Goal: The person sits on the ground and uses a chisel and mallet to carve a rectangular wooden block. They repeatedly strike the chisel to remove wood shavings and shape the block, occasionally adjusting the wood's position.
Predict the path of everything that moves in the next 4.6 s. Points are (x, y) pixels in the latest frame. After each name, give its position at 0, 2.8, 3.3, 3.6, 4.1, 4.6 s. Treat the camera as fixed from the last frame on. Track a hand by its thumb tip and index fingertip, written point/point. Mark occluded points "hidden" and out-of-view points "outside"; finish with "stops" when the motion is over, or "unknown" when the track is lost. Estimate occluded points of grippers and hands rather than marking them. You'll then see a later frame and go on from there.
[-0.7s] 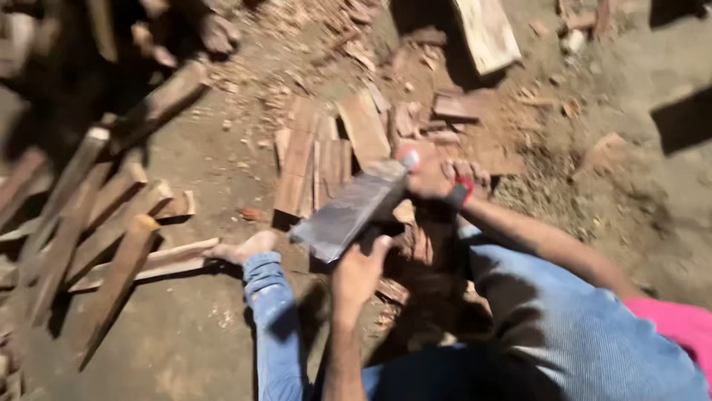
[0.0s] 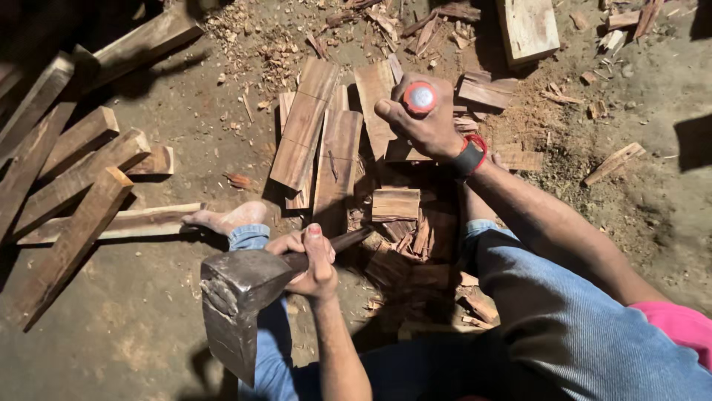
heavy iron axe-head hammer with wooden handle: (247, 295) (272, 223) (252, 266) (261, 297) (252, 321) (243, 324)
chisel with red-capped handle: (419, 98) (375, 149) (369, 193) (430, 77) (398, 100) (393, 109)
left hand: (312, 230)/(296, 242) (296, 211)/(287, 195) (335, 199)/(326, 212) (325, 231)/(315, 249) (313, 249)/(298, 262) (309, 253)/(293, 265)
right hand: (380, 103)/(401, 112) (364, 165)/(371, 157) (367, 211)/(374, 194) (391, 89)/(404, 97) (361, 110)/(382, 114) (358, 126)/(384, 126)

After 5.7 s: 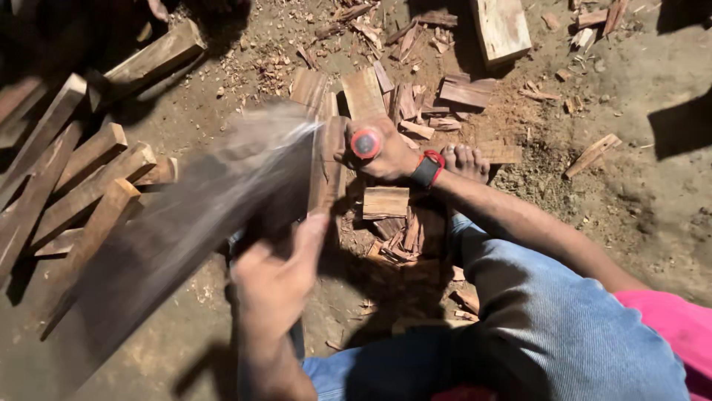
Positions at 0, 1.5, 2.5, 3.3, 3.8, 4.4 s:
heavy iron axe-head hammer with wooden handle: (189, 228) (252, 260) (254, 270) (254, 271) (227, 236) (158, 237)
chisel with red-capped handle: (365, 144) (349, 140) (391, 100) (388, 91) (387, 142) (381, 143)
left hand: (311, 230)/(303, 222) (315, 195)/(309, 212) (319, 207)/(308, 222) (319, 211)/(312, 225) (125, 327)/(144, 292) (74, 351)/(136, 298)
right hand: (352, 151)/(352, 134) (322, 153)/(343, 150) (361, 119)/(383, 117) (353, 108)/(376, 108) (368, 155)/(382, 151) (365, 157)/(379, 151)

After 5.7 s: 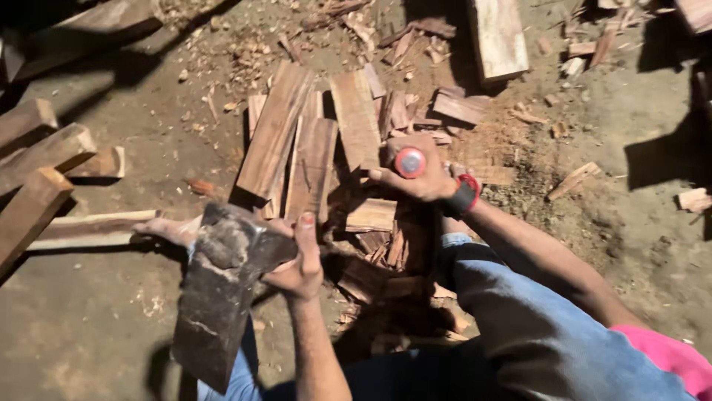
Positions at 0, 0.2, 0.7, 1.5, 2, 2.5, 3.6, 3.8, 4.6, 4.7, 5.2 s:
heavy iron axe-head hammer with wooden handle: (225, 287) (233, 295) (233, 322) (237, 299) (252, 288) (328, 190) (326, 191) (258, 240) (241, 322) (248, 317) (330, 199)
chisel with red-capped handle: (409, 163) (420, 175) (411, 123) (418, 137) (407, 154) (400, 167) (400, 150) (444, 137) (387, 159) (387, 159) hidden
left hand: (304, 216)/(299, 240) (312, 222)/(305, 244) (307, 244)/(295, 261) (313, 223)/(307, 244) (334, 220)/(333, 238) (370, 221)/(357, 221) (369, 221)/(354, 216) (339, 223)/(321, 207) (318, 253)/(305, 260) (321, 258)/(308, 257) (342, 228)/(330, 219)
right hand: (375, 173)/(402, 170) (379, 192)/(402, 180) (367, 138)/(397, 137) (379, 153)/(414, 150) (384, 172)/(400, 159) (377, 181)/(384, 155) (386, 151)/(393, 139) (405, 143)/(418, 153) (351, 163)/(382, 167) (353, 166)/(382, 168) (355, 178)/(353, 155)

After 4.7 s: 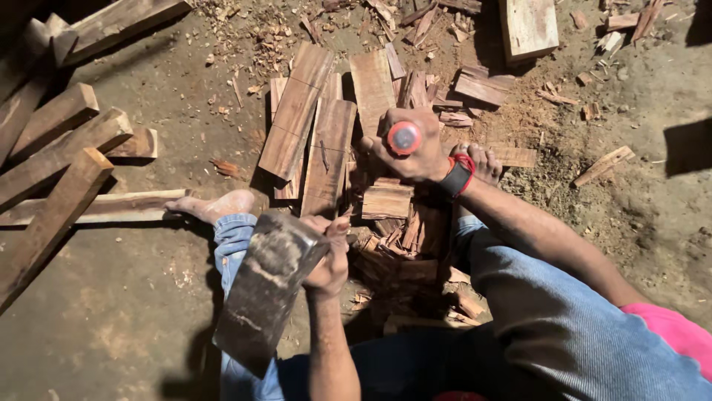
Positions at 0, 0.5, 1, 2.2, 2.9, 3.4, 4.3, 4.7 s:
heavy iron axe-head hammer with wooden handle: (267, 287) (347, 179) (352, 167) (338, 165) (294, 188) (307, 243) (339, 193) (358, 211)
chisel with red-capped handle: (404, 138) hidden hidden (400, 144) (459, 98) (472, 116) (489, 137) (424, 162)
left hand: (337, 235)/(324, 234) (358, 207)/(347, 198) (361, 193)/(352, 189) (356, 195)/(350, 191) (363, 197)/(343, 177) (382, 234)/(370, 215) (396, 202)/(375, 190) (382, 212)/(369, 211)
right hand: (369, 145)/(399, 147) (374, 159)/(373, 136) (381, 154)/(377, 126) (372, 157)/(368, 132) (407, 125)/(417, 111) (421, 174)/(428, 149) (441, 148)/(440, 141) (394, 178)/(387, 145)

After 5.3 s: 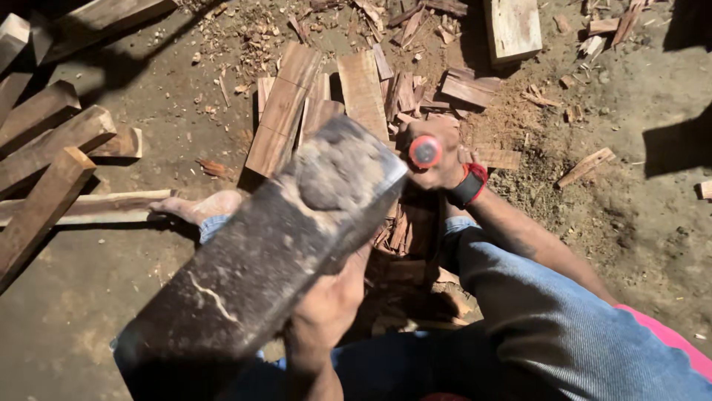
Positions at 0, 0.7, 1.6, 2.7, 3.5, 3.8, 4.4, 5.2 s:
heavy iron axe-head hammer with wooden handle: (265, 256) (270, 247) (241, 310) (232, 306) (338, 177) (135, 261) (271, 203) (241, 308)
chisel with red-capped handle: (425, 153) (434, 93) (430, 88) (411, 118) (413, 135) (399, 139) (378, 121) (451, 105)
left hand: (364, 240)/(354, 216) (356, 208)/(345, 207) (303, 248)/(284, 254) (297, 255)/(279, 258) (364, 189)/(344, 202) (321, 232)/(306, 232) (344, 199)/(332, 186) (304, 239)/(284, 247)
right hand: (405, 167)/(410, 150) (392, 106)/(407, 85) (389, 120)/(401, 89) (376, 125)/(401, 123) (384, 138)/(390, 120) (372, 144)/(394, 141) (358, 151)/(374, 137) (412, 109)/(429, 118)

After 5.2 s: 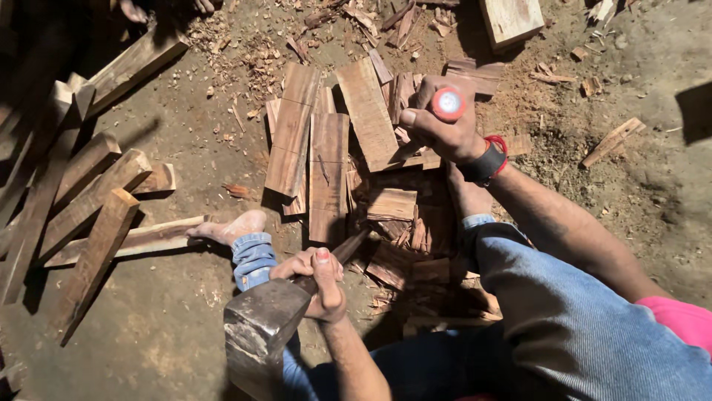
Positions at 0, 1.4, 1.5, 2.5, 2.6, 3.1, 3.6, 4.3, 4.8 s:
heavy iron axe-head hammer with wooden handle: (267, 325) (268, 233) (242, 265) (276, 318) (227, 346) (317, 190) (251, 306) (259, 346) (255, 348)
chisel with red-capped handle: (448, 104) (431, 124) (464, 103) (379, 128) (365, 139) (378, 151) (404, 129) (374, 124) (375, 118)
left hand: (320, 254)/(301, 263) (350, 229)/(341, 223) (341, 233)/(329, 232) (339, 242)/(325, 255) (316, 271)/(306, 281) (350, 210)/(337, 216) (323, 231)/(285, 233) (300, 275)/(285, 290) (299, 274)/(283, 290)
right hand: (409, 114)/(429, 120) (392, 140)/(405, 134) (411, 127)/(423, 126) (345, 139)/(368, 134) (336, 148)/(361, 141) (360, 141)/(361, 124) (355, 137)/(382, 136) (338, 138)/(365, 136) (335, 133)/(366, 132)

